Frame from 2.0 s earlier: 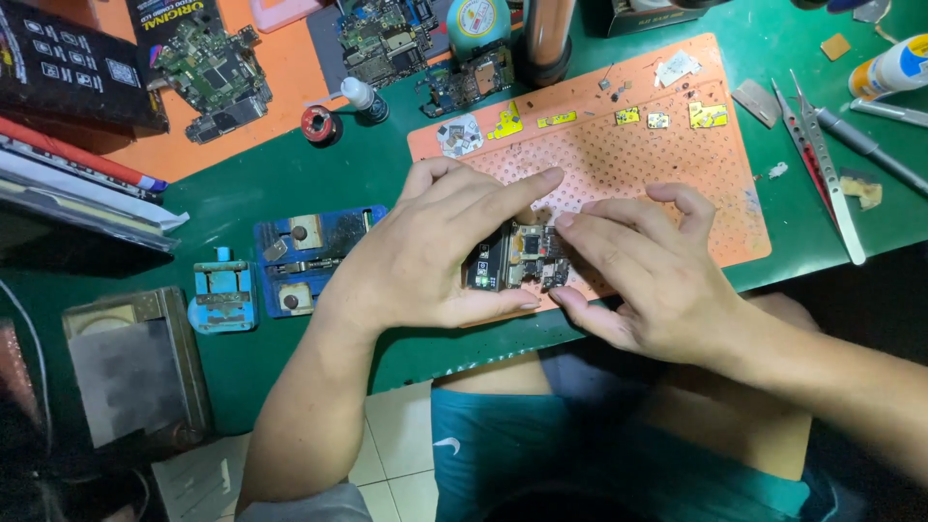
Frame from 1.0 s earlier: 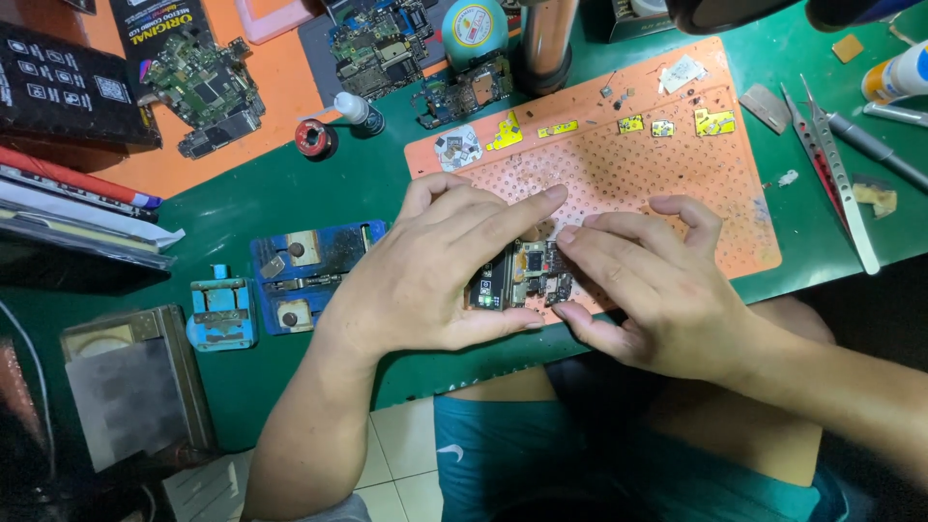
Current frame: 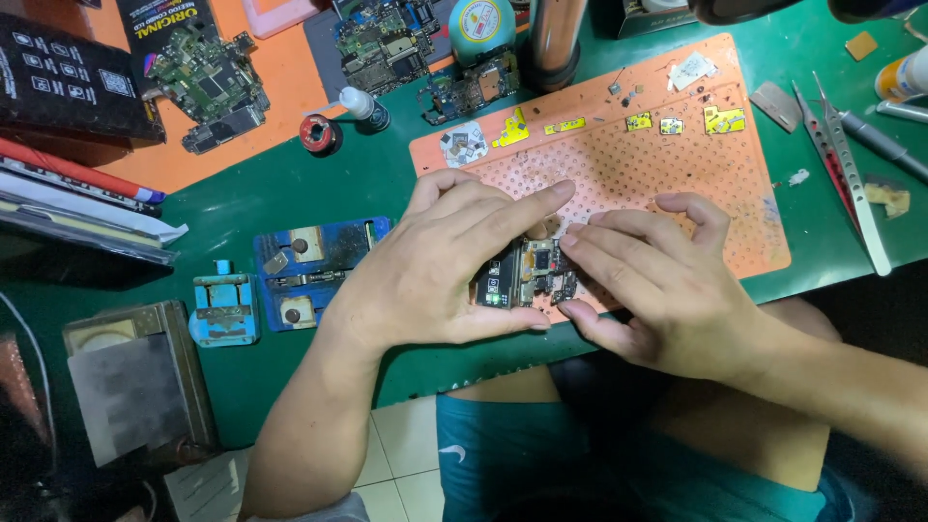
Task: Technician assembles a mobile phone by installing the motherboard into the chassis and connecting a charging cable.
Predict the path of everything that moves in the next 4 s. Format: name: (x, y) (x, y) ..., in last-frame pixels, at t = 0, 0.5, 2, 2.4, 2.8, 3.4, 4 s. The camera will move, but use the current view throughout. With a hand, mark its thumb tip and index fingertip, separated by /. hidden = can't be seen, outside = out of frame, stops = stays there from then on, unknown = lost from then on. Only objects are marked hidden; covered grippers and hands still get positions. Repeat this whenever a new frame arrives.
phone motherboard: (547, 271) (563, 263) (563, 256) (575, 254) (588, 251) (631, 207) (603, 228)
small black tester module with white icons: (497, 278) (501, 287) (515, 275) (508, 280) (334, 240) (202, 186) (208, 191)
left hand: (559, 330)/(561, 197) (549, 329)/(567, 241) (512, 285)/(542, 178) (528, 381)/(551, 185) (382, 278)/(367, 174) (267, 194)/(194, 149) (273, 171)/(192, 129)
right hand: (565, 296)/(568, 245) (599, 278)/(575, 251) (565, 291)/(571, 232) (575, 289)/(582, 233) (581, 293)/(588, 238) (647, 244)/(639, 201) (644, 243)/(626, 205)

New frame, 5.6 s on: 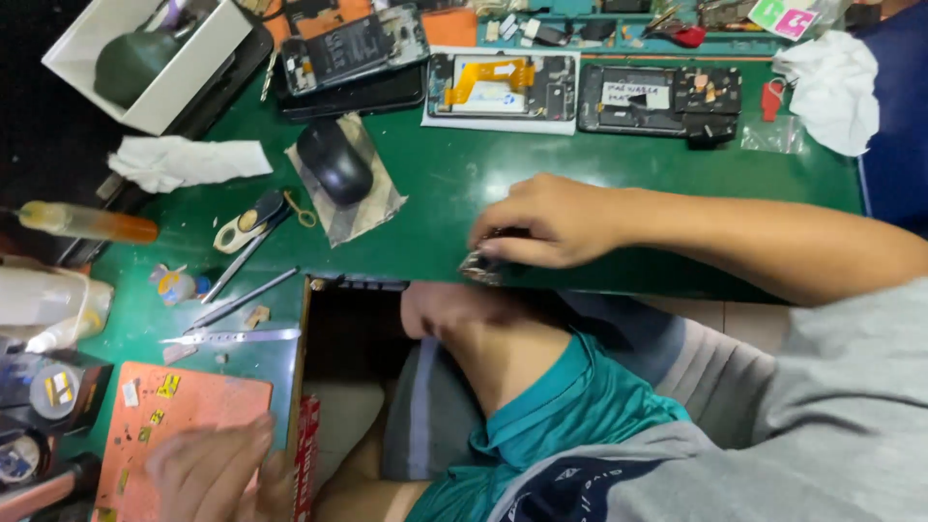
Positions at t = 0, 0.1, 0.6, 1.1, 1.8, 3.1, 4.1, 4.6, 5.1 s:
phone motherboard: (484, 261) (563, 238) (616, 218) stops
phone chassis with handwritten label: (657, 101) (657, 101) (663, 85) (644, 99) (645, 106) (622, 9) (618, 4) (620, 5) (589, 44)
black motherboard cover plate: (706, 96) (706, 96) (705, 87) (705, 79) (719, 61) (689, 67) (689, 67) (689, 67) (671, 69)
left hand: (272, 449)/(263, 434) (384, 328)/(383, 316) (663, 107)/(682, 40) (650, 132)/(661, 29) (657, 141)/(666, 25) (619, 54)/outside (626, 60)/outside (631, 62)/outside (634, 14)/outside
right hand: (488, 250)/(475, 251) (573, 221)/(562, 221) (693, 95)/(702, 105) (671, 105)/(712, 57) (688, 100)/(722, 37) (742, 170)/(788, 153) (745, 180)/(749, 159) (757, 156)/(759, 153) (674, 83)/(679, 65)

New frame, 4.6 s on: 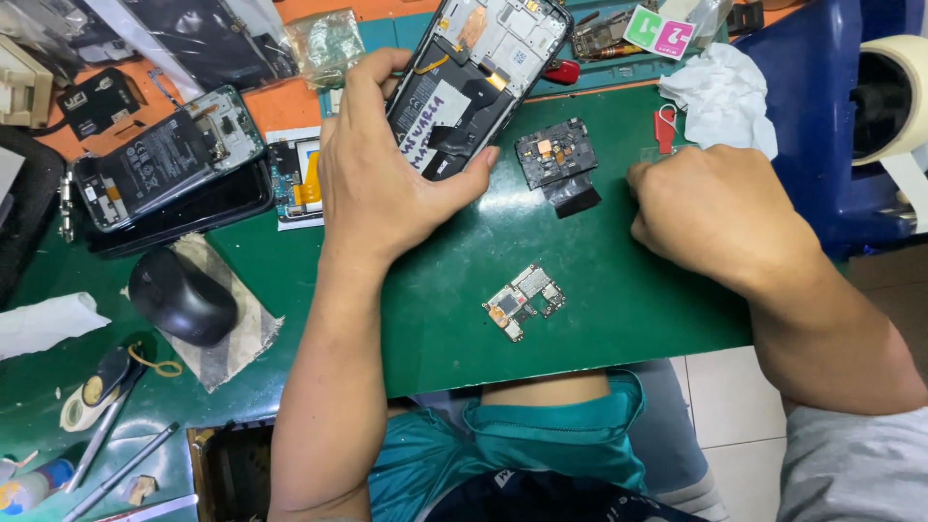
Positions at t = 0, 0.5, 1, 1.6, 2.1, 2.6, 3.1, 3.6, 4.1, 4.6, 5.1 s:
phone motherboard: (523, 300) (523, 300) (522, 302) (652, 117) (587, 120) (570, 125) (564, 127) stops
phone chassis with handwritten label: (467, 80) (431, 149) (465, 137) (518, 148) (547, 179) (545, 180) (539, 179) stops
black motherboard cover plate: (555, 155) (534, 166) (550, 159) stops
left hand: (488, 158)/(406, 65) (462, 134)/(429, 86) (417, 107)/(417, 88) (500, 164)/(509, 116) (514, 183)/(541, 164) (508, 181)/(537, 173) (505, 182)/(520, 187) (515, 189)/(527, 183) (511, 191)/(532, 175) (508, 192)/(526, 183) (512, 189)/(524, 183)
right hand: (660, 209)/(663, 198) (554, 146)/(554, 128) (553, 317)/(523, 277) (731, 115)/(698, 87) (642, 109)/(643, 89) (615, 114)/(622, 99) (615, 110)/(619, 99) (615, 119)/(620, 100) (611, 118)/(617, 94) (607, 112)/(614, 90) (607, 117)/(614, 85)

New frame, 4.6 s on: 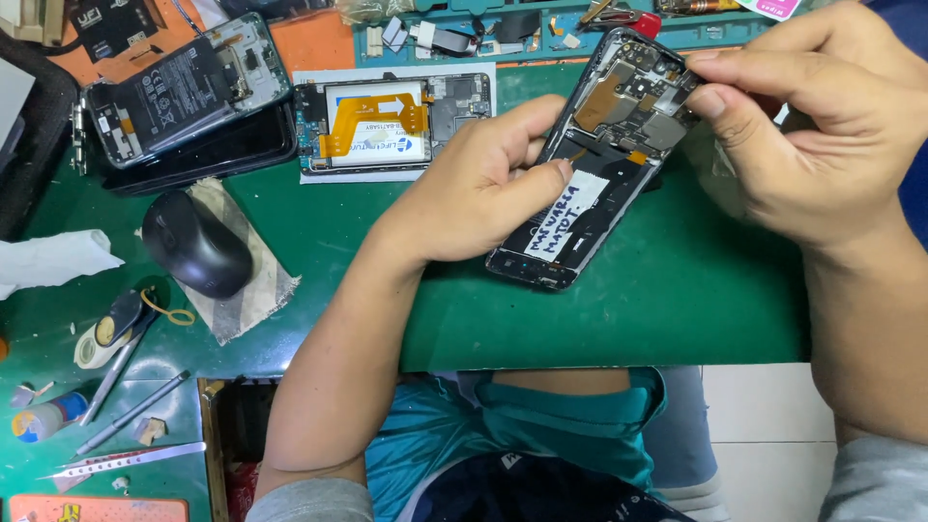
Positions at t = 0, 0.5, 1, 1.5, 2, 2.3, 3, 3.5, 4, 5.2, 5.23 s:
phone motherboard: (634, 96) (635, 94) (639, 96) (627, 140) (536, 76) (523, 72) (538, 86) (536, 81) (538, 89) (535, 95) (533, 95)
phone chassis with handwritten label: (596, 158) (598, 157) (608, 160) (605, 204) (568, 144) (562, 135) (571, 142) (571, 137) (572, 140) (576, 129) (575, 129)
left hand: (564, 168)/(587, 158) (571, 164)/(585, 159) (578, 132)/(558, 172) (575, 135)/(548, 192) (525, 91)/outside (528, 99)/outside (544, 113)/outside (542, 126)/outside (549, 127)/outside (561, 165)/outside (560, 167)/outside
right hand: (696, 80)/(710, 53) (695, 87)/(711, 47) (679, 124)/(688, 50) (664, 155)/(661, 92) (598, 212)/(622, 100) (559, 264)/(580, 115) (561, 250)/(579, 122) (561, 249)/(628, 99) (560, 252)/(597, 102) (565, 227)/(573, 160) (565, 227)/(571, 161)

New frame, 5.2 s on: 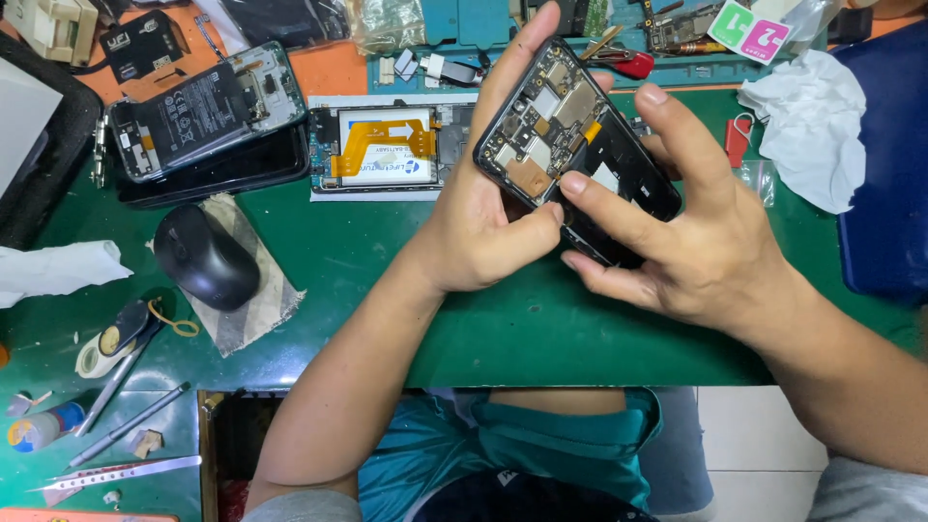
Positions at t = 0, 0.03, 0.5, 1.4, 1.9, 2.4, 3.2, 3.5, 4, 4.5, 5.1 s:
phone motherboard: (542, 125) (541, 125) (550, 132) (548, 131) (553, 131) (543, 128) (552, 133) (552, 134) (549, 130) (550, 128) (527, 112)
left hand: (566, 189)/(545, 25) (566, 190)/(547, 25) (564, 208)/(565, 26) (565, 192)/(554, 30) (559, 208)/(560, 31) (564, 193)/(554, 35) (567, 193)/(560, 28) (562, 189)/(560, 32) (567, 189)/(560, 30) (575, 166)/(563, 35) (548, 143)/(524, 16)
right hand: (568, 247)/(577, 185) (567, 248)/(575, 186) (569, 246)/(567, 186) (564, 237)/(574, 180) (569, 243)/(574, 184) (566, 241)/(590, 163) (565, 236)/(573, 176) (566, 236)/(576, 180) (567, 241)/(573, 177) (571, 244)/(588, 159) (577, 236)/(635, 103)

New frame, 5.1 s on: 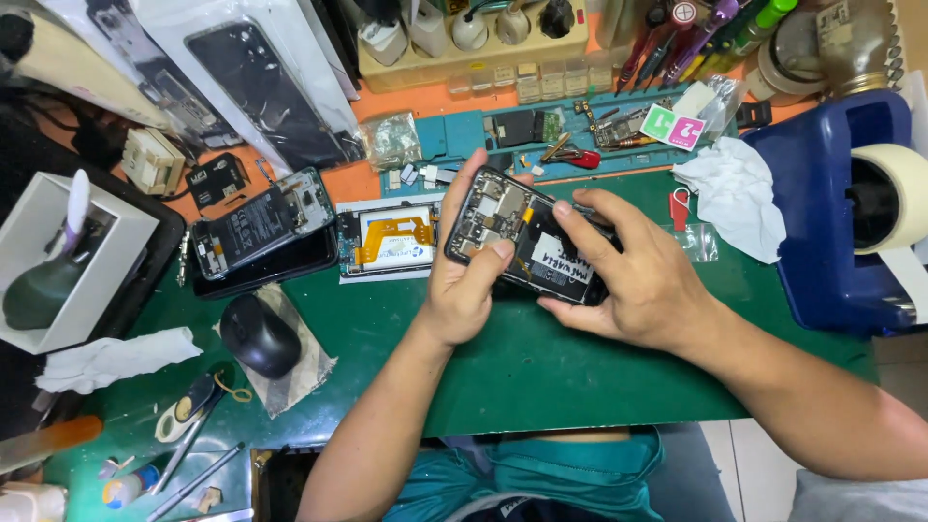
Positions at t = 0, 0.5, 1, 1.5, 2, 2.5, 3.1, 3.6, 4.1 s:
phone motherboard: (490, 218) (483, 277) hidden hidden hidden hidden hidden hidden hidden
phone chassis with handwritten label: (534, 239) (547, 286) (481, 221) (481, 203) (461, 205) (425, 201) (306, 38) (341, 36) (391, 38)
braided multi-head charging cable: hidden hidden hidden outside (771, 517) (845, 205) outside outside (850, 13)
left hand: (505, 240)/(480, 157) (495, 271)/(501, 232) (445, 235)/(442, 217) (431, 210)/(457, 186) (409, 205)/(427, 186) (376, 199)/(384, 183) (205, 68)/outside (253, 53)/outside (307, 46)/outside
right hand: (544, 300)/(564, 208) (609, 332)/(569, 246) outside outside outside (734, 261)/(722, 228) (813, 6)/outside (759, 29)/outside outside

